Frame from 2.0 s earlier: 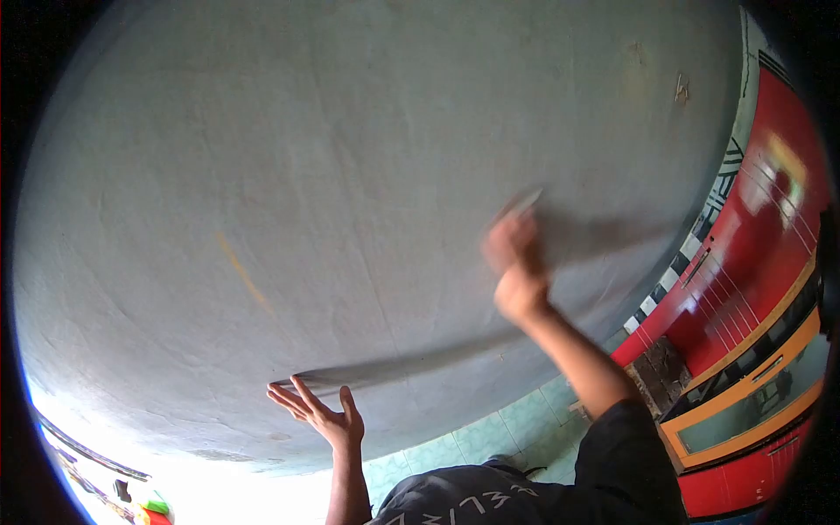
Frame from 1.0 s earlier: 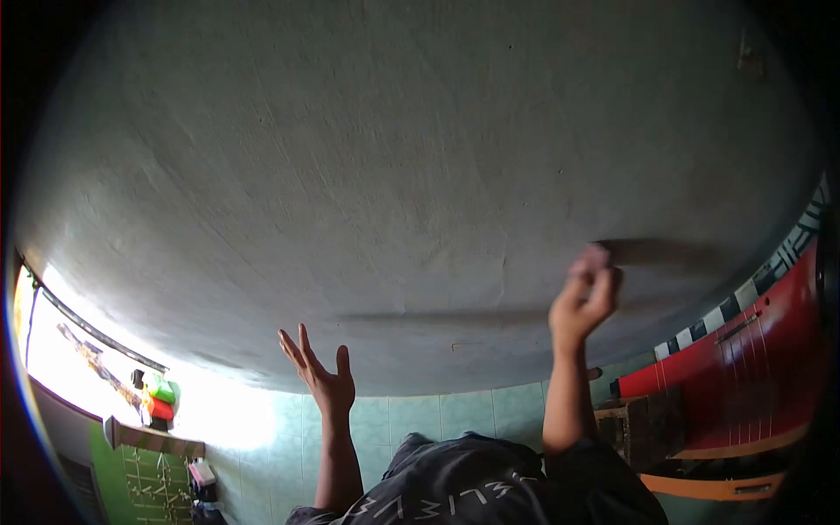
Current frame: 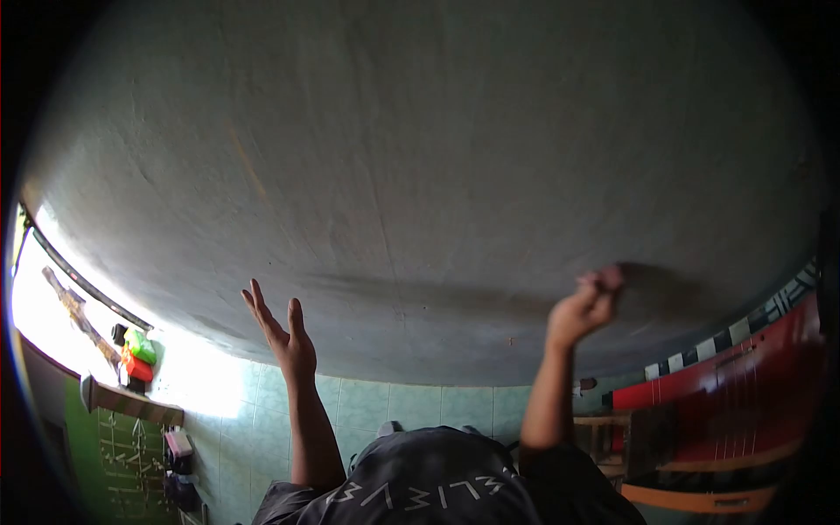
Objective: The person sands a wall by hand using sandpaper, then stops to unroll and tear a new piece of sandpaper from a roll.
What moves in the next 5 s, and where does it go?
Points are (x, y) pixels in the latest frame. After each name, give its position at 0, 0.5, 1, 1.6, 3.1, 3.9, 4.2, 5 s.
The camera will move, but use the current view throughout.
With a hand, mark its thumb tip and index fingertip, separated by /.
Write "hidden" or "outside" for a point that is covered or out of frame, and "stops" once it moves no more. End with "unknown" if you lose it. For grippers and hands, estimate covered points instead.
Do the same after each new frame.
piece of reddish-brown sandpaper: (609, 278) (502, 275) (597, 143) (566, 268) (503, 304) (518, 306) (591, 168) (539, 200)
left hand: (295, 299)/(256, 279) (275, 303)/(235, 279) (293, 314)/(250, 284) (380, 355)/(344, 303) (332, 322)/(303, 291) (294, 289)/(237, 265) (296, 289)/(238, 265) (288, 287)/(242, 264)
right hand: (590, 278)/(584, 279) (489, 275)/(489, 273) (559, 140)/(559, 175) (551, 261)/(561, 266) (487, 299)/(500, 307) (509, 299)/(495, 306) (562, 175)/(541, 208) (508, 192)/(493, 212)

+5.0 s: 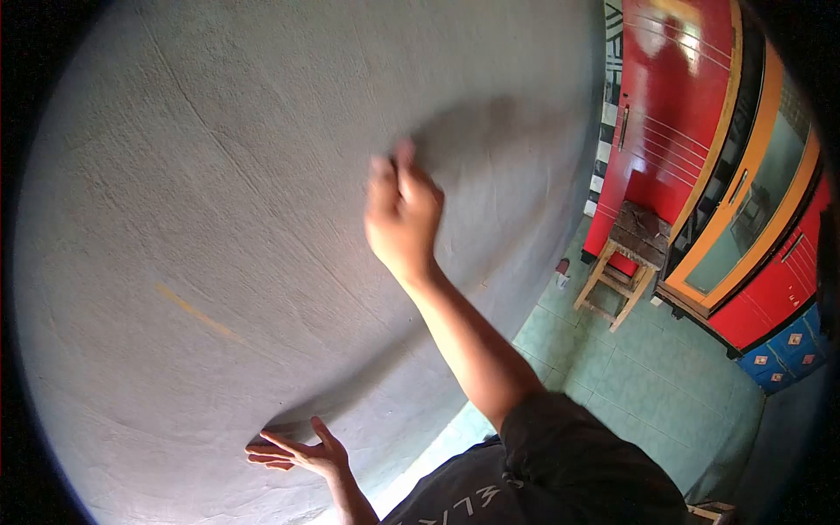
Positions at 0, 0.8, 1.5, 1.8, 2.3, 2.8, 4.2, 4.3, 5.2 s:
piece of reddish-brown sandpaper: (403, 154) (427, 241) (435, 291) (426, 243) (418, 263) (305, 112) (470, 283) (411, 286) (390, 328)
left hand: (308, 416)/(259, 433) (310, 420)/(262, 433) (311, 422)/(262, 433) (311, 417)/(262, 434) (313, 422)/(265, 433) (314, 426)/(270, 435) (466, 300)/(456, 302) (428, 311)/(418, 313) (406, 325)/(398, 311)
right hand: (382, 167)/(384, 191) (413, 247)/(405, 263) (423, 288)/(421, 300) (406, 247)/(408, 267) (401, 273)/(404, 273) (275, 132)/(297, 158) (507, 257)/(501, 264) (505, 238)/(503, 248) (519, 146)/(513, 156)

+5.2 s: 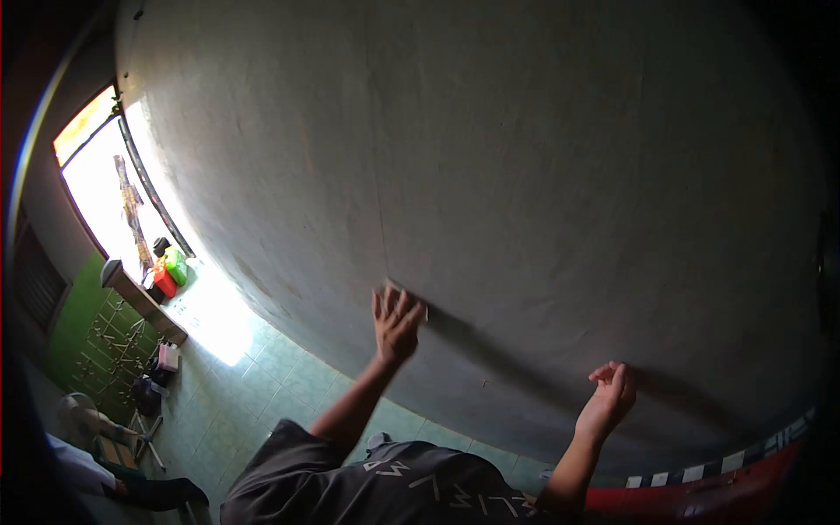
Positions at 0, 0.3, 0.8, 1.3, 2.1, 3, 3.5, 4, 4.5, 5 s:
piece of reddish-brown sandpaper: (406, 301) (406, 275) (426, 258) (481, 99) hidden (396, 188) (357, 53) (340, 90) (355, 196) (377, 254)
left hand: (415, 315)/(422, 303) (431, 282)/(419, 252) (454, 273)/(435, 235) (528, 143)/(514, 61) (434, 178)/(451, 133) (390, 208)/(425, 190) (362, 65)/(360, 15) (369, 102)/(353, 48) (372, 203)/(343, 166) (390, 257)/(359, 229)
right hand: (624, 366)/(612, 364) (635, 371)/(625, 365) (622, 381)/(611, 377) (611, 382)/(605, 382) (567, 413)/(571, 406) (421, 405)/(440, 404) (435, 418)/(455, 417) (567, 407)/(595, 407) (554, 355)/(618, 361) (554, 356)/(615, 360)

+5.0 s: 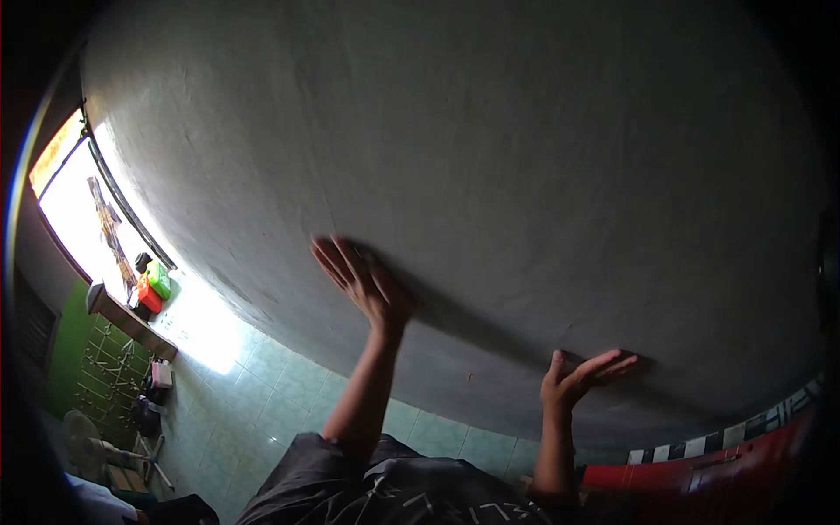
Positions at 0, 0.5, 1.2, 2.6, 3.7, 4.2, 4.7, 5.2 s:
piece of reddish-brown sandpaper: (360, 260) (346, 282) (228, 93) (187, 17) (165, 22) (293, 128) (330, 142) (298, 6)
left hand: (373, 261)/(336, 234) (356, 284)/(328, 264) (232, 110)/(223, 75) (194, 50)/(179, 21) (165, 48)/(166, 25) (267, 127)/(282, 119) (302, 146)/(325, 138) (274, 36)/(289, 9)
right hand: (557, 351)/(621, 352) (559, 349)/(614, 353) (472, 337)/(524, 343) (472, 310)/(524, 328) (469, 314)/(524, 326) (424, 308)/(498, 330) (420, 301)/(492, 334) (428, 317)/(496, 339)

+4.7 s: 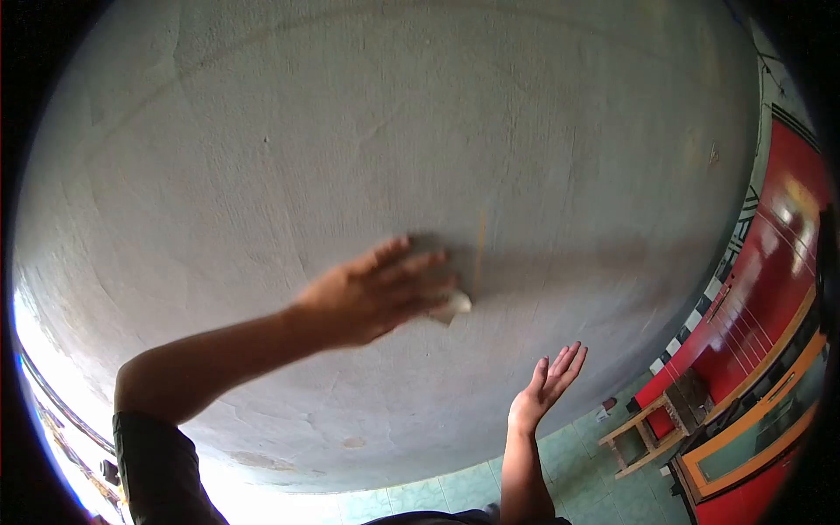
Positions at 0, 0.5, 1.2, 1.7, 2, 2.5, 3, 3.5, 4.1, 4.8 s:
piece of reddish-brown sandpaper: (446, 302) (431, 191) (452, 318) (375, 152) (427, 277) (424, 353) (402, 358) (298, 366) (261, 369) (359, 345)
left hand: (408, 315)/(444, 301) (380, 220)/(415, 192) (409, 329)/(440, 318) (324, 197)/(360, 163) (364, 272)/(406, 255) (376, 325)/(416, 322) (365, 363)/(401, 355) (274, 374)/(281, 369) (230, 388)/(232, 382) (235, 424)/(220, 406)

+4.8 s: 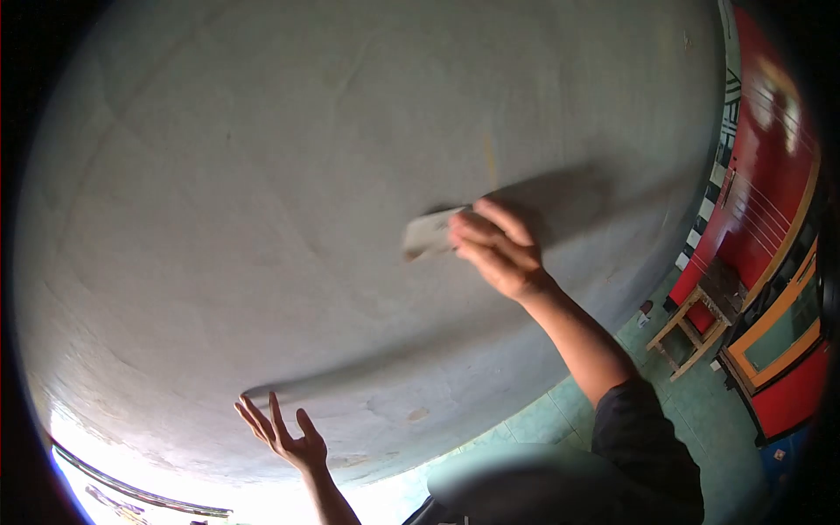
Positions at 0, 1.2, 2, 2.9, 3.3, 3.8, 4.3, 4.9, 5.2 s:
piece of reddish-brown sandpaper: (440, 232) (460, 180) (576, 385) (562, 459) (562, 459) (562, 459) (562, 459) (562, 459) hidden
left hand: (296, 408)/(273, 391) (270, 395)/(227, 391) (274, 411)/(238, 392) (407, 365)/(339, 379) (407, 365)/(335, 376) (413, 385)/(359, 377) (551, 412)/(528, 390) (649, 375)/(640, 345) (654, 338)/(645, 309)
right hand: (465, 243)/(454, 238) (461, 214)/(464, 187) (531, 159)/(550, 123) (533, 283)/(553, 235) (588, 340)/(602, 312) (571, 392)/(575, 371) (637, 355)/(634, 340) (709, 317)/(702, 316) (714, 297)/(708, 296)

